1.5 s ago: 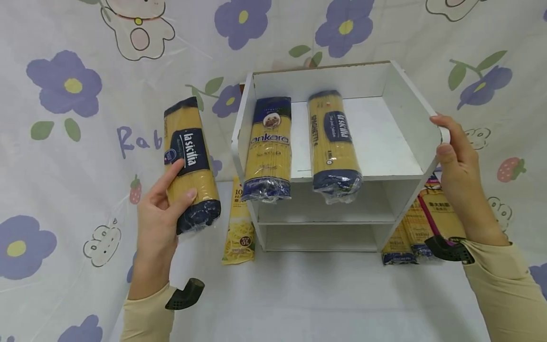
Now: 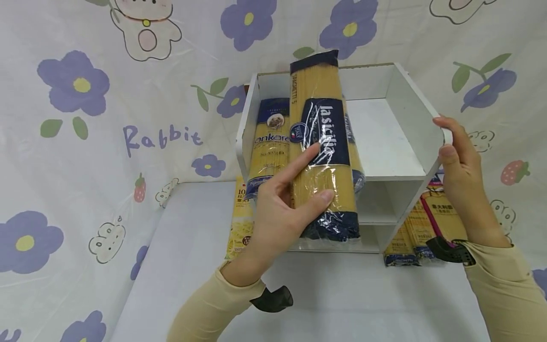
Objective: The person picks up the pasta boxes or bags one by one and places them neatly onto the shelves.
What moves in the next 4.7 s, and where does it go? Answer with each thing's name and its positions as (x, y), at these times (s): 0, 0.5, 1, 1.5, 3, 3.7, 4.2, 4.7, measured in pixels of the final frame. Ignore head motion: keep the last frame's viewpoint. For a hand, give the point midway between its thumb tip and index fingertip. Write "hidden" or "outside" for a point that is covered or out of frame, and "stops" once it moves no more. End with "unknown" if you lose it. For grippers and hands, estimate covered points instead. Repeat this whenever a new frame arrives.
La Sicilia spaghetti bag with dark navy ends: (323, 147) (369, 162) (391, 170) (398, 177) (402, 168) (404, 169) (401, 166) (396, 154)
left hand: (324, 171) (369, 187) (394, 200) (400, 202) (417, 199) (430, 259) (427, 246) (419, 229)

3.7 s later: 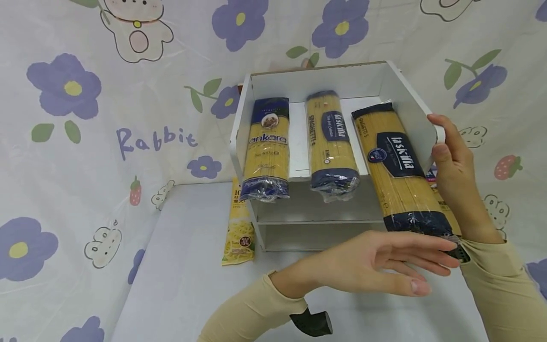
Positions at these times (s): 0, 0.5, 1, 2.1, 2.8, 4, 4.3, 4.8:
La Sicilia spaghetti bag with dark navy ends: (398, 166) (395, 163) (390, 152) (382, 138) stops
left hand: (424, 256) (422, 243) (413, 226) (402, 236) (245, 231) (251, 224) stops

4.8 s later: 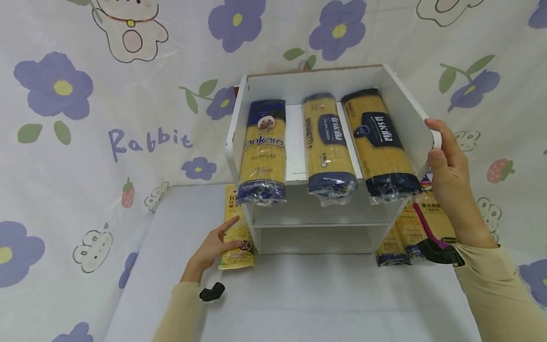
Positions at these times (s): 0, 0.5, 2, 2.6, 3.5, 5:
yellow pasta bag marked 100%: (237, 226) (217, 205) (269, 171) (315, 215) (312, 255) (282, 218)
left hand: (248, 223) (229, 213) (240, 227) (267, 240) (278, 257) (274, 233)

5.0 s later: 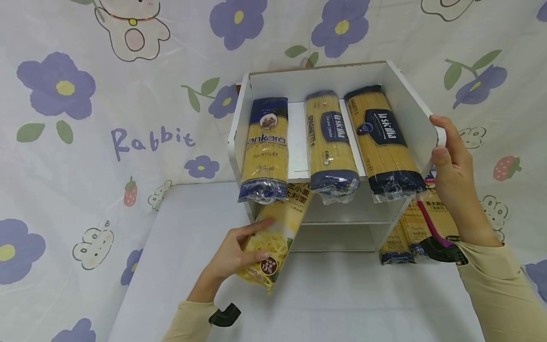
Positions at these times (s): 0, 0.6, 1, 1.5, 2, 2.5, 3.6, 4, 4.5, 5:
yellow pasta bag marked 100%: (284, 217) (272, 216) (273, 218) (273, 219) (274, 217) (275, 212) stops
left hand: (276, 231) (275, 229) (277, 228) (278, 226) (279, 242) (282, 235) (293, 254) (292, 242) (291, 239) (224, 213)

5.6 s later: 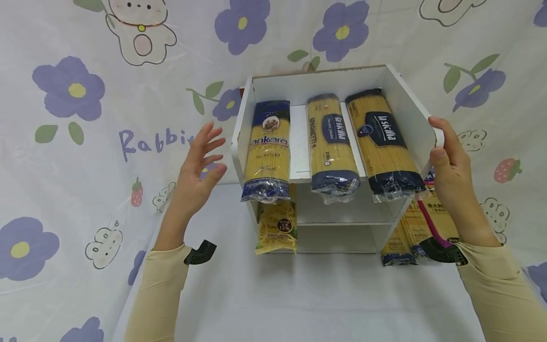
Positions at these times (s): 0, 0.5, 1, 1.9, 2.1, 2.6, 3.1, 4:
left hand: (229, 146) (243, 145) (248, 146) stops
right hand: (419, 135) (418, 135) (422, 135) (404, 198) (393, 210) (380, 224) unknown

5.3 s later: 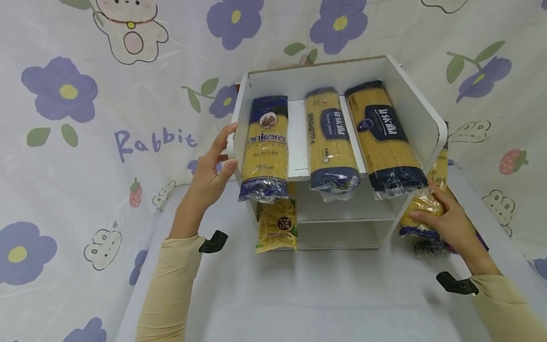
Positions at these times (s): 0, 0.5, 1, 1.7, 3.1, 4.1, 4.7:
Moli Pasta spaghetti bag with ornate blue top: (432, 183) (467, 143) (487, 133) (487, 137) (354, 194) (313, 243) (320, 234)
right hand: (412, 193) (432, 178) (449, 174) (447, 191) (353, 233) (340, 251) (342, 245)

